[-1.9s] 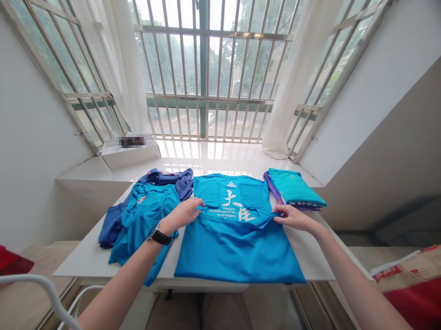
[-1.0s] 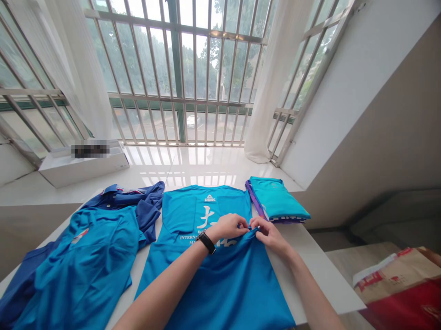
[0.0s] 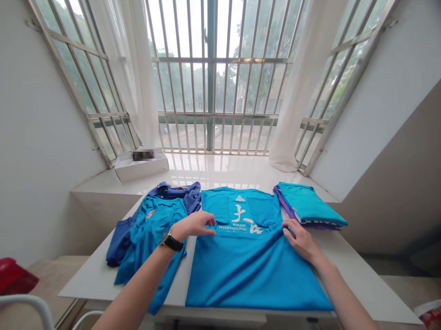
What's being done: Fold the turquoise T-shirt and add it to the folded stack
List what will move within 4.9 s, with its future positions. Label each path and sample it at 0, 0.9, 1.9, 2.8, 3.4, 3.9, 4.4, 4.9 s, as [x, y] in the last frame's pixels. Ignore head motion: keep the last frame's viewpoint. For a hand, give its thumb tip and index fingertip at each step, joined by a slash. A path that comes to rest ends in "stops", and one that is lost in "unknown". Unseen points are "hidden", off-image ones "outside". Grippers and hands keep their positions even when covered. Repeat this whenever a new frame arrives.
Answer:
turquoise T-shirt with white marathon print: [248, 246] [246, 241] [243, 235] [244, 234] [244, 234] [243, 235] [247, 239] [247, 242]
left hand: [216, 233]/[216, 227] [205, 228]/[203, 229] [209, 226]/[208, 226] [211, 236]/[215, 221] [215, 237]/[219, 221] [218, 237]/[221, 236] unknown
right hand: [283, 230]/[281, 227] [280, 223]/[282, 223] [211, 231]/[217, 234] [217, 217]/[219, 222] [216, 217]/[218, 222] [215, 217]/[216, 220] stops

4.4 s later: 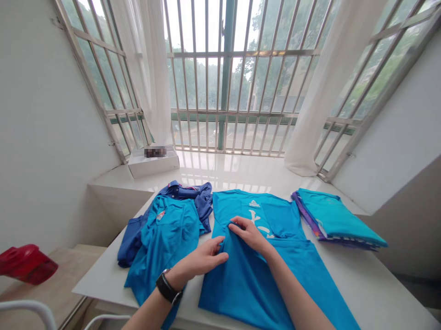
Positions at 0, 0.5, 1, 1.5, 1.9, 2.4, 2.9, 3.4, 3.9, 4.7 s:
turquoise T-shirt with white marathon print: [265, 252] [265, 256] [265, 256] [264, 250] [261, 244] [264, 250] [262, 253] stops
right hand: [229, 224]/[229, 226] [227, 225]/[226, 225] [223, 229]/[221, 230] [227, 233]/[227, 230] [229, 234]/[229, 231] [231, 232]/[231, 227] [303, 242]/[302, 240] [303, 239]/[307, 243] [307, 237]/[304, 233] [288, 253]/[291, 234]

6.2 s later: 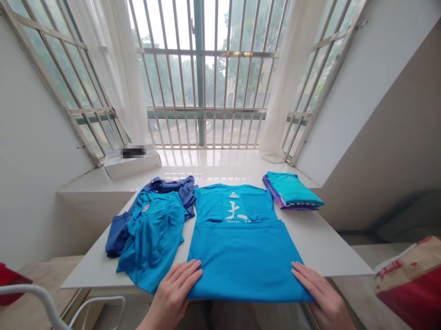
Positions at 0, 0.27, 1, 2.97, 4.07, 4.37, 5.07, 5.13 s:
turquoise T-shirt with white marathon print: [240, 238] [245, 249] [243, 225] [230, 220] [227, 205] stops
left hand: [186, 286]/[204, 274] [191, 295]/[200, 286] [207, 201]/[205, 204] [215, 220]/[222, 217] [234, 217]/[230, 204] [231, 217]/[230, 204] [232, 220]/[229, 211] [233, 223]/[227, 215]
right hand: [309, 291]/[293, 273] [324, 310]/[314, 291] [272, 205]/[272, 206] unknown

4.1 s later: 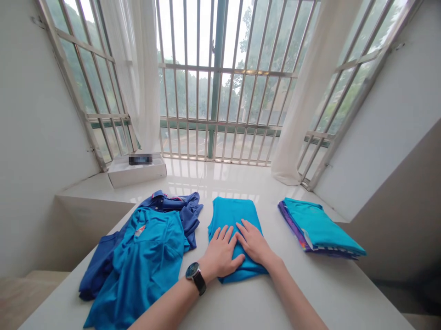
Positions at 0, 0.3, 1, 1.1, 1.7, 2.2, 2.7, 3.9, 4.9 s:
left hand: [245, 255]/[239, 233] [241, 253]/[240, 233] [242, 259]/[238, 244] [243, 263]/[236, 250] [233, 268]/[230, 264] [228, 262]/[230, 264] [230, 255]/[228, 256] [222, 238]/[227, 231] [236, 274]/[236, 274]
right hand: [236, 233]/[236, 223] [237, 235]/[234, 225] [238, 238]/[234, 228] [238, 237]/[234, 228] [240, 236]/[234, 235] [236, 240]/[234, 244] [236, 262]/[231, 248] [230, 246]/[229, 244] [242, 223]/[244, 229]

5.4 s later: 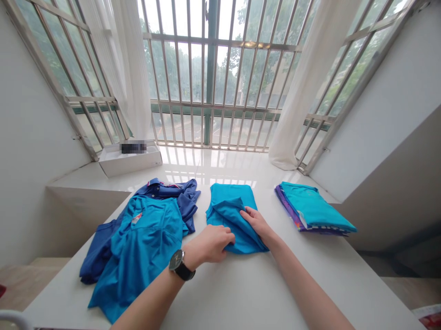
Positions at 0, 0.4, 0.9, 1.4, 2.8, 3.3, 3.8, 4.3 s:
left hand: [223, 250]/[230, 248] [232, 236]/[227, 237] [225, 230]/[223, 229] [223, 230]/[225, 229] [209, 217]/[213, 217] [213, 220]/[211, 211] [214, 218]/[214, 211] [207, 221]/[208, 214]
right hand: [240, 211]/[241, 215] [242, 210]/[241, 214] [240, 211]/[239, 214] [234, 217]/[233, 219] [224, 242]/[225, 238] [224, 240]/[224, 239] [224, 238]/[225, 238] [233, 228]/[233, 229]

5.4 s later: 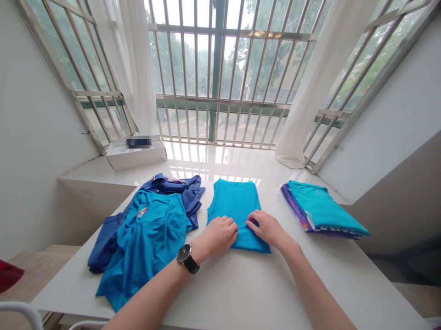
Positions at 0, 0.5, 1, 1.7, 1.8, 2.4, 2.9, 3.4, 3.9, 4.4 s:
turquoise T-shirt with white marathon print: [236, 214] [238, 218] [239, 238] [244, 232] [243, 232] [248, 231] [251, 224] [251, 234] [252, 236] [248, 239]
left hand: [238, 233]/[234, 235] [245, 251]/[238, 239] [250, 256]/[232, 257] [249, 259]/[242, 236] [247, 258]/[242, 235] [247, 236]/[234, 227] [226, 219]/[226, 210] [226, 226]/[219, 223] [228, 223]/[223, 214] [229, 222]/[222, 216]
right hand: [248, 221]/[249, 224] [247, 222]/[249, 227] [247, 236]/[258, 248] [269, 211]/[273, 207] [271, 211]/[275, 208] [278, 215]/[283, 225] [275, 219]/[278, 225] [264, 225]/[268, 232] [270, 231]/[276, 238] [252, 238]/[262, 245]

